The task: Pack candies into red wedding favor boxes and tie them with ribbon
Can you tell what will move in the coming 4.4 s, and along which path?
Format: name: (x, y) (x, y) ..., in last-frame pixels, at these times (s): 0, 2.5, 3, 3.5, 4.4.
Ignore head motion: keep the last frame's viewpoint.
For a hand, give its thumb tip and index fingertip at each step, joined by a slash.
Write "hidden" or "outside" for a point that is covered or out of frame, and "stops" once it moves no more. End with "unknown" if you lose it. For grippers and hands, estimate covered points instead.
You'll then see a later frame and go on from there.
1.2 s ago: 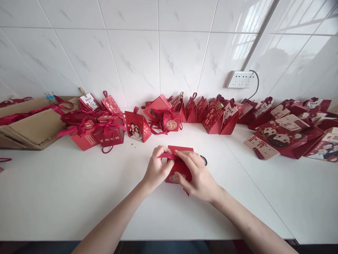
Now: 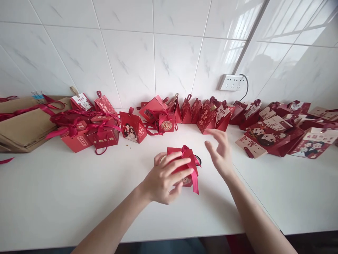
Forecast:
red hexagonal favor box with ribbon: (182, 167) hidden hidden (176, 171) (176, 172)

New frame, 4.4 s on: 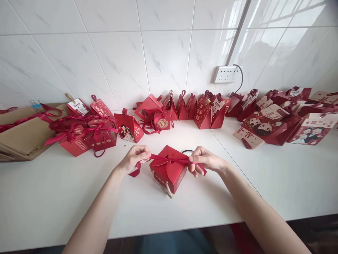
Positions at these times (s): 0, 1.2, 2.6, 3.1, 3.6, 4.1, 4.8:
red hexagonal favor box with ribbon: (170, 169) (169, 170) (166, 202) (167, 207) (169, 203) (170, 199) (169, 202)
left hand: (152, 154)/(143, 161) (154, 167)/(144, 170) (158, 202)/(146, 216) (117, 203)/(114, 186) unknown
right hand: (188, 159)/(191, 171) (186, 162)/(193, 175) (164, 187)/(161, 191) (164, 194)/(165, 191) unknown

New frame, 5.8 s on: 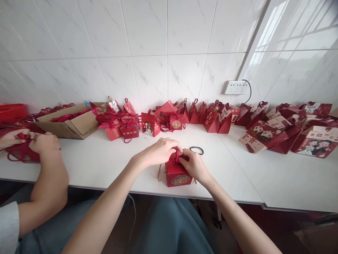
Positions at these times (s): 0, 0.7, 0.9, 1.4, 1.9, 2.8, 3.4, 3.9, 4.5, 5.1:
left hand: (173, 149)/(181, 155) (177, 156)/(179, 157) (177, 161)/(179, 164) (178, 154)/(181, 161) (181, 155)/(184, 162) unknown
right hand: (181, 159)/(178, 160) (178, 159)/(184, 157) (179, 160)/(184, 159) (183, 155)/(181, 156) (185, 154)/(183, 156) (186, 162)/(188, 158) unknown

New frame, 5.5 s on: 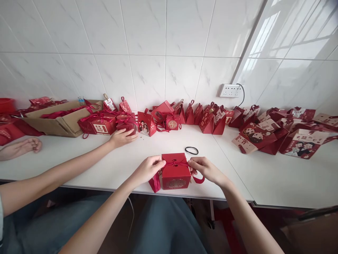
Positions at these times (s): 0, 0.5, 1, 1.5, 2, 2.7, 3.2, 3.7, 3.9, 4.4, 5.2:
red hexagonal favor box with ribbon: (175, 171) (175, 175) stops
left hand: (166, 161)/(158, 170) (165, 163)/(157, 171) (166, 162)/(158, 168) (166, 159)/(167, 165) (170, 158)/(171, 164) (137, 231)/(137, 237) unknown
right hand: (187, 160)/(192, 172) (193, 163)/(193, 174) (176, 161)/(171, 165) (179, 160)/(170, 163) (177, 162)/(174, 165) (176, 164)/(175, 166) (175, 163)/(174, 167) (176, 163)/(174, 166) (176, 162)/(175, 164) (175, 162)/(171, 163) (176, 161)/(171, 161)

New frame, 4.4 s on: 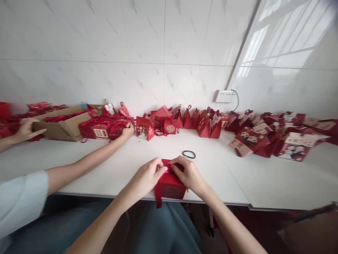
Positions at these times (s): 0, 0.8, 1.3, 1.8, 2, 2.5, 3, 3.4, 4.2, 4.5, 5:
left hand: (163, 168)/(159, 173) (166, 160)/(168, 164) (168, 159)/(168, 161) (170, 170)/(172, 170) (171, 166)/(173, 170) (169, 162)/(171, 174) (168, 162)/(171, 172) (168, 162)/(170, 171) (169, 163)/(172, 173) (166, 161)/(169, 171) (158, 170)/(158, 175)
right hand: (171, 167)/(167, 168) (172, 166)/(167, 166) (172, 167)/(171, 165) (175, 166)/(174, 163) (174, 165)/(173, 164) (174, 165)/(174, 167) (174, 171)/(173, 168) (176, 170)/(172, 171) (174, 171)/(173, 173) (176, 168)/(177, 172) (187, 174)/(183, 175)

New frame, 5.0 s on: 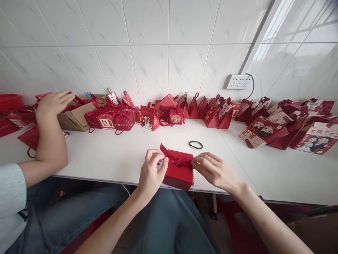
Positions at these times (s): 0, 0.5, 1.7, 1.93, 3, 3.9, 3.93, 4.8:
red hexagonal favor box with ribbon: (178, 170) (180, 170) (183, 171) (184, 173) stops
left hand: (166, 159)/(166, 164) (172, 157)/(165, 167) (172, 158)/(164, 169) (171, 160)/(165, 171) (173, 164)/(170, 168) (173, 159)/(167, 169) (172, 159)/(167, 169) (170, 162)/(166, 171)
right hand: (196, 164)/(191, 164) (191, 155)/(201, 172) (193, 158)/(200, 171) (194, 159)/(199, 170) (193, 160)/(199, 168) (196, 159)/(198, 169) (196, 159)/(198, 169) (198, 161)/(200, 172)

